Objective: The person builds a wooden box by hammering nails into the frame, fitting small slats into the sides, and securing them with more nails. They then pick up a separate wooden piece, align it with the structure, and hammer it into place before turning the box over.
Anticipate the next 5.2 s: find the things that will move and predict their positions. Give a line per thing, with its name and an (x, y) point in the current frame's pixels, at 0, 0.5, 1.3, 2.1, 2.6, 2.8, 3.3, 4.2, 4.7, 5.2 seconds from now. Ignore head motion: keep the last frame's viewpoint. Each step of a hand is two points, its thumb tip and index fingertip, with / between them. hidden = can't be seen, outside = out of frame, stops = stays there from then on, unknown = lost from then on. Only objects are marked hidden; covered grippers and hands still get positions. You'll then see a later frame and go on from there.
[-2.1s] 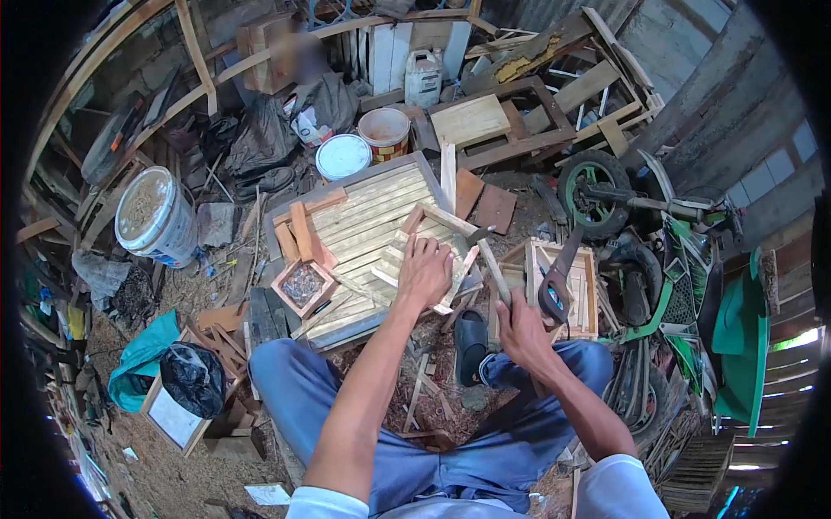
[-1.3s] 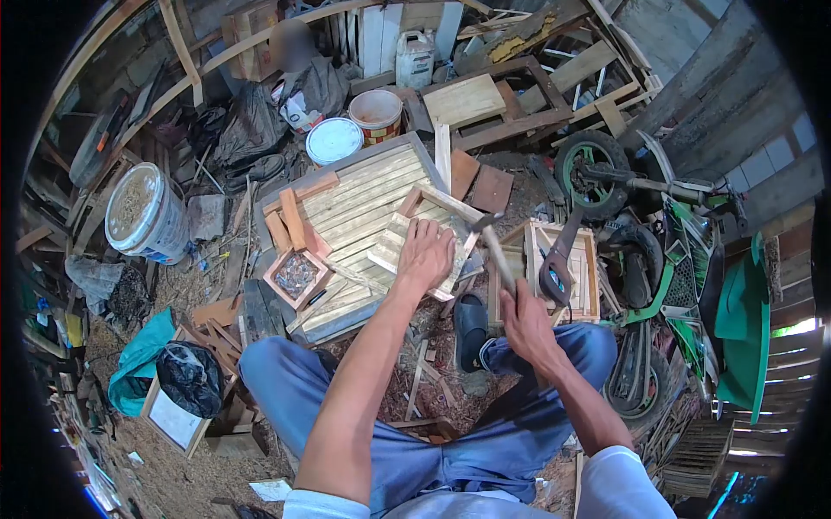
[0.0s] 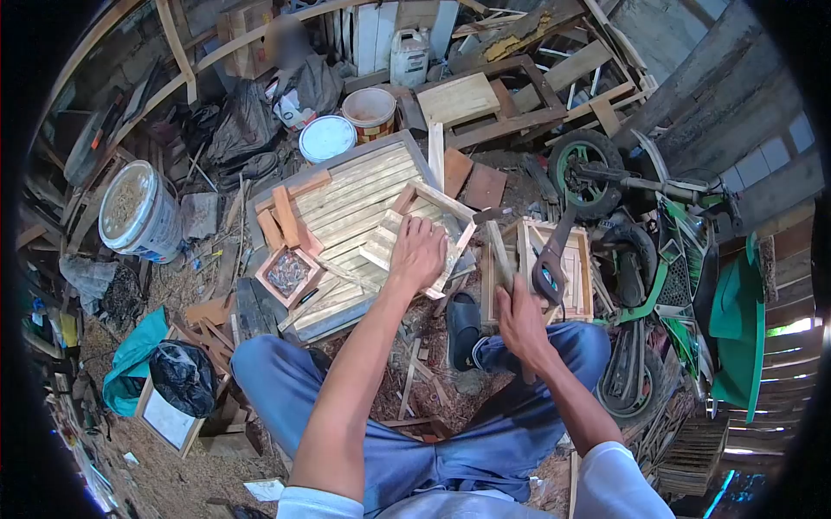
wooden-handled hammer: (508, 275) (511, 277) (509, 276) (509, 278) (511, 279) (497, 285) (493, 292) (509, 275) (523, 264) (528, 247)
right hand: (500, 288)/(510, 289) (501, 289)/(508, 291) (500, 290)/(509, 293) (500, 293)/(509, 295) (498, 296)/(504, 298) (495, 299)/(503, 299) (492, 303)/(501, 299) (505, 273)/(514, 290) (516, 263)/(523, 279) (519, 252)/(524, 269)

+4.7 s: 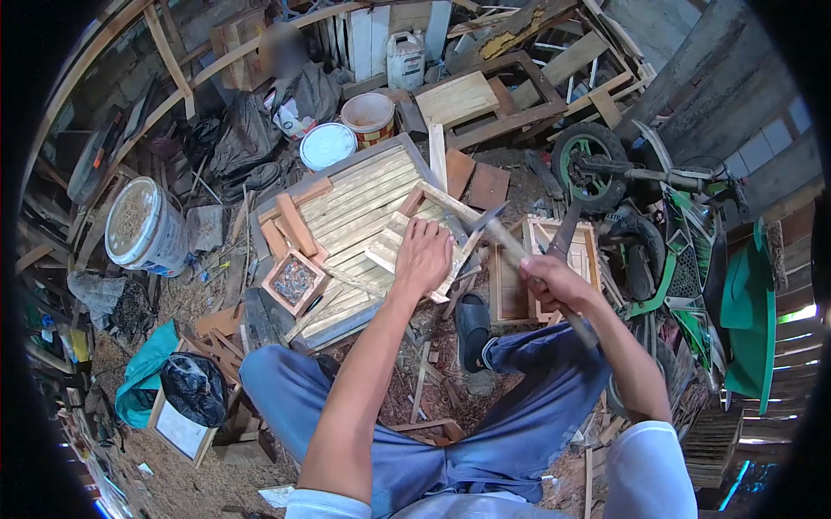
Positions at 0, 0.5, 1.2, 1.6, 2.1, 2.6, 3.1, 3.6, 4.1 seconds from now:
wooden-handled hammer: (527, 263) (532, 246) (516, 286) (523, 292) (525, 267) (521, 276) (534, 251) (541, 237) (540, 244)
partly slatted wooden box frame: (427, 239) (428, 240) (431, 239) (443, 231) stops
left hand: (451, 240)/(445, 238) (452, 240)/(444, 237) (453, 240)/(446, 239) (467, 232)/(459, 232) stops
right hand: (520, 262)/(527, 279) (523, 251)/(528, 268) (512, 294)/(521, 292) (518, 297)/(524, 304) (516, 275)/(527, 281) (516, 279)/(525, 285) (529, 251)/(532, 259) (535, 238)/(527, 231) (534, 252)/(528, 238)

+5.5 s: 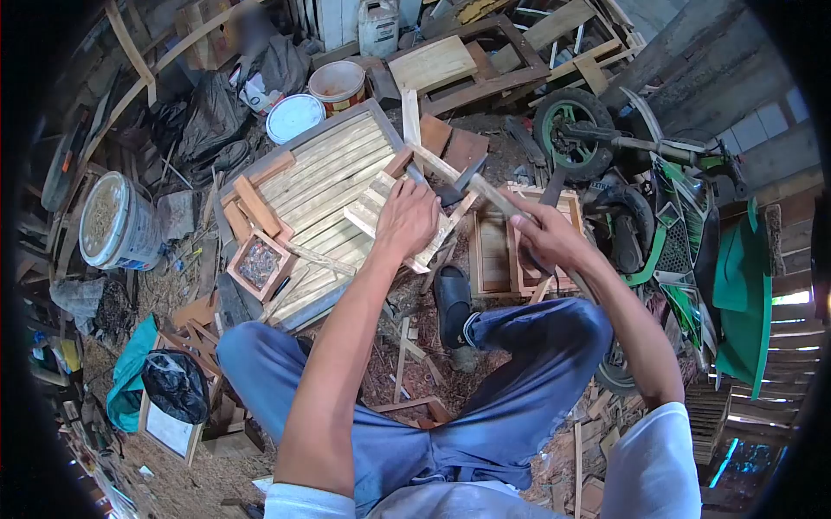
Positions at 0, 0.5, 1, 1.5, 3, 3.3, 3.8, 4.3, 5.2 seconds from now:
wooden-handled hammer: (518, 215) (519, 230) (517, 224) (520, 226) (497, 260) (498, 257) (492, 271) (511, 258) (502, 257)
right hand: (512, 227)/(497, 202) (515, 242)/(494, 206) (512, 227)/(495, 201) (515, 227)/(500, 206) (492, 270)/(505, 268) (492, 272)/(505, 269) (486, 279)/(498, 277) (502, 269)/(512, 268) (498, 271)/(507, 269)

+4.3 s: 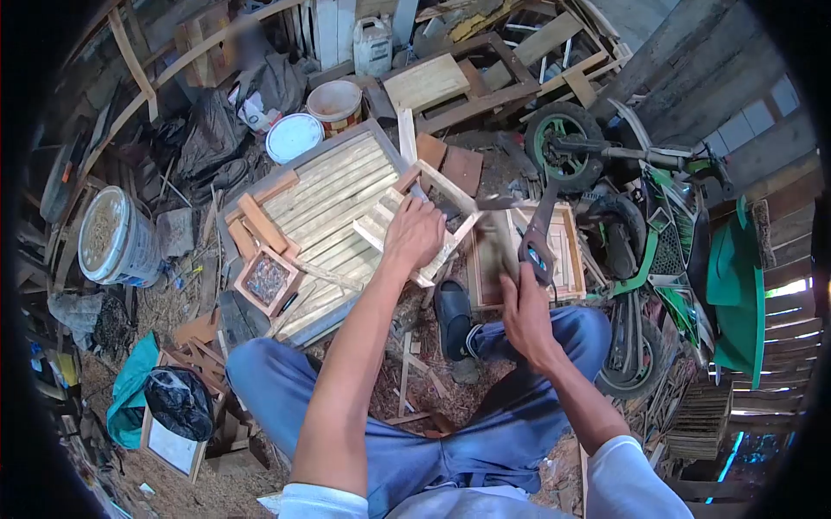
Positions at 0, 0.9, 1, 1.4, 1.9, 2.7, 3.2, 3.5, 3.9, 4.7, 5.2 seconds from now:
wooden-handled hammer: (513, 267) (504, 267) (513, 267) (492, 283) (503, 267) (495, 277) (505, 272) (496, 269) (500, 277) (503, 259) (477, 250)
left hand: (442, 219)/(435, 222) (443, 218)/(435, 221) (444, 220)/(436, 223) (444, 218)/(436, 221) (445, 216)/(436, 220) (447, 217)/(438, 220) (446, 218)/(437, 223) (447, 217)/(437, 220) (447, 215)/(438, 218) (441, 211)/(437, 202) (400, 196)/(384, 192)
right hand: (505, 278)/(514, 277) (501, 281)/(509, 279) (503, 279)/(512, 276) (487, 290)/(497, 288) (496, 280)/(504, 280) (493, 282)/(504, 278) (497, 284)/(505, 283) (490, 290)/(499, 288) (498, 284)/(508, 281) (491, 254)/(493, 260) (458, 244)/(468, 242)

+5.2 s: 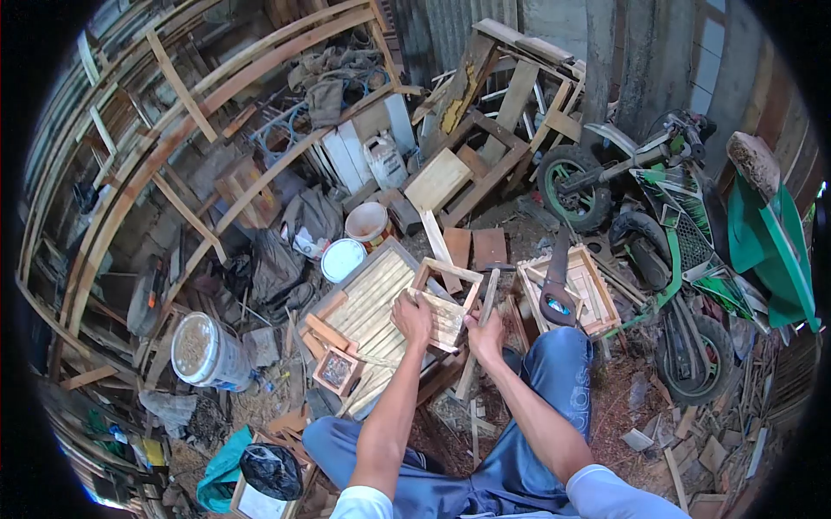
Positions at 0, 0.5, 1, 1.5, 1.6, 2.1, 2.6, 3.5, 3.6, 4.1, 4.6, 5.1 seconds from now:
wooden-handled hammer: (484, 318) (459, 302) (431, 326) (435, 321) (433, 317) (456, 312) (442, 332) (452, 325) (452, 324) (456, 323) (467, 317) (456, 312)
partly slatted wooden box frame: (440, 304) (396, 314) (366, 337) (379, 350) (380, 357) (397, 322) (382, 306) (384, 329) (384, 332) (390, 333) (399, 328) (417, 327)
left hand: (417, 293)/(406, 292) (364, 332)/(361, 327) (338, 368)/(319, 342) (343, 371)/(338, 347) (343, 372)/(339, 345) (303, 347)/(311, 343) (359, 341)/(355, 333) (339, 341)/(336, 324) (338, 341)/(331, 324) (345, 342)/(341, 328) (362, 347)/(351, 332) (391, 353)/(383, 340)
right hand: (467, 318)/(477, 313) (440, 307)/(453, 298) (417, 339)/(424, 322) (409, 344)/(424, 313) (411, 343)/(419, 312) (425, 323)/(442, 312) (408, 339)/(421, 330) (417, 327)/(428, 315) (418, 329)/(429, 316) (421, 326)/(435, 316) (431, 318)/(444, 314) (437, 319)/(442, 309)

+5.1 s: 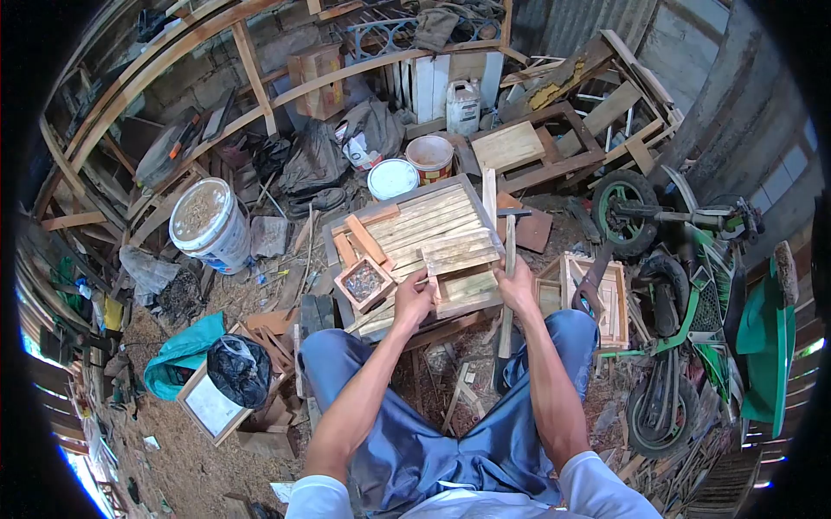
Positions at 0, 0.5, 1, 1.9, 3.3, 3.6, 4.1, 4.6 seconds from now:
wooden-handled hammer: (509, 270) (496, 254) (426, 290) (421, 282) (427, 291) stops
thin wooden slat: hidden hidden hidden hidden hidden (615, 307) (617, 304) (600, 249)
left hand: (435, 285)/(428, 269) (447, 295)/(436, 266) (385, 289)/(386, 282) (354, 330)/(349, 320) (606, 303)/(606, 299) (608, 303)/(615, 299) (614, 282)/(620, 277) (567, 237)/(561, 232)
right hand: (495, 269)/(503, 262) (490, 261)/(499, 236) (421, 296)/(427, 276) (406, 307)/(404, 304) (623, 322)/(623, 319) (609, 325)/(614, 320) (618, 319)/(618, 320) (637, 261)/(635, 258)

